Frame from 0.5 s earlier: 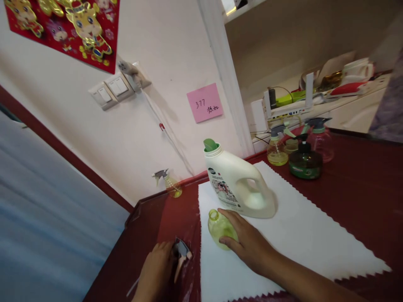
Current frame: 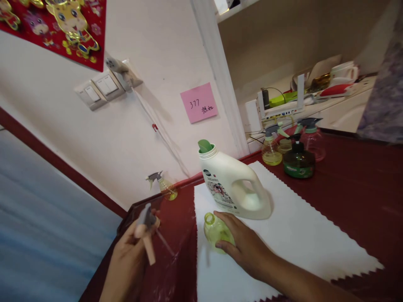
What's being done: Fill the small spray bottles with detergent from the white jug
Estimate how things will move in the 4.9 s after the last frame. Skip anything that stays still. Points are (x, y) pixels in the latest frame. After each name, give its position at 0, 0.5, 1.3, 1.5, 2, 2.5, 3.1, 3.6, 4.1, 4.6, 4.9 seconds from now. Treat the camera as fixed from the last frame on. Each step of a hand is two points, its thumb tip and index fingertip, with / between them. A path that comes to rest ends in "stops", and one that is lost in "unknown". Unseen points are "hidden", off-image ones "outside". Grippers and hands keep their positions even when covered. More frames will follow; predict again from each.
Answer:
squat yellow spray bottle: (218, 232) (218, 231) (218, 230) (218, 230) (220, 230) (221, 231) (219, 238) (215, 244) stops
grey and peach spray head: (146, 225) (167, 221) (198, 215) (198, 214) (205, 217) (202, 216) (204, 213) (202, 218) (201, 215) stops
right hand: (220, 242)/(214, 213) (219, 244)/(213, 214) (222, 244)/(213, 212) (222, 244)/(213, 212) (222, 243)/(214, 212) (222, 243)/(213, 212) (214, 212)/(194, 201) (209, 215)/(208, 216) stops

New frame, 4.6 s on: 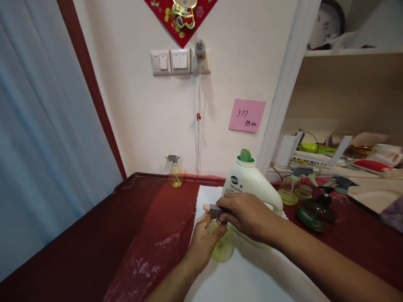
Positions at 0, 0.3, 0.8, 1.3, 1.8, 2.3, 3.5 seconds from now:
left hand: (230, 224)/(229, 215) (230, 223)/(227, 213) (231, 224)/(227, 215) (229, 222)/(227, 213) (226, 217)/(226, 210) (230, 224)/(222, 207) (231, 243)/(223, 211)
right hand: (223, 216)/(223, 217) (224, 217)/(224, 218) (224, 217)/(224, 217) (224, 215)/(221, 214) (224, 213)/(222, 211) (223, 210)/(221, 208) (236, 228)/(236, 200)

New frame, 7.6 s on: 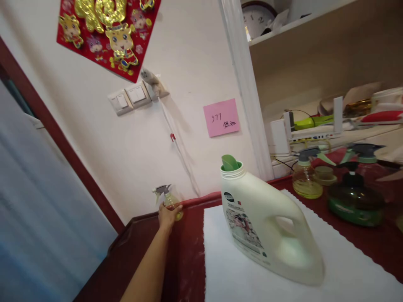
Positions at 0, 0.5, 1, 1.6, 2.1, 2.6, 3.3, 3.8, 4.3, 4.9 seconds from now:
ribbed yellow spray bottle: hidden (171, 222) outside outside outside outside outside outside outside outside
grey and pale green spray head: hidden (151, 198) (167, 280) outside outside outside outside outside hidden outside

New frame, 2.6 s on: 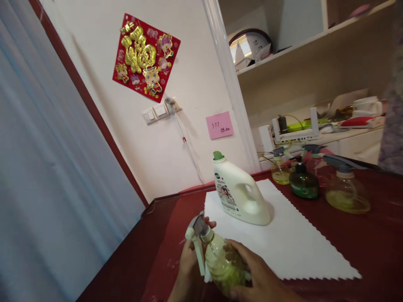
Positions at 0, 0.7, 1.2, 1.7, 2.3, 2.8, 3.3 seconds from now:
ribbed yellow spray bottle: (225, 265) (226, 264) (226, 263) (225, 261) (226, 256) stops
grey and pale green spray head: (198, 227) (206, 219) (195, 217) (160, 204) (140, 198) (179, 234) (183, 232)
left hand: (205, 238)/(207, 224) (205, 234)/(212, 222) (205, 234)/(202, 219) (172, 216)/(169, 210) (153, 207)/(146, 202) (174, 244)/(174, 239) (186, 234)/(185, 221)
right hand: (231, 293)/(219, 242) (231, 293)/(221, 240) (237, 296)/(223, 240) (237, 294)/(226, 239) (232, 282)/(227, 236) (231, 285)/(228, 236) (229, 289)/(226, 237)

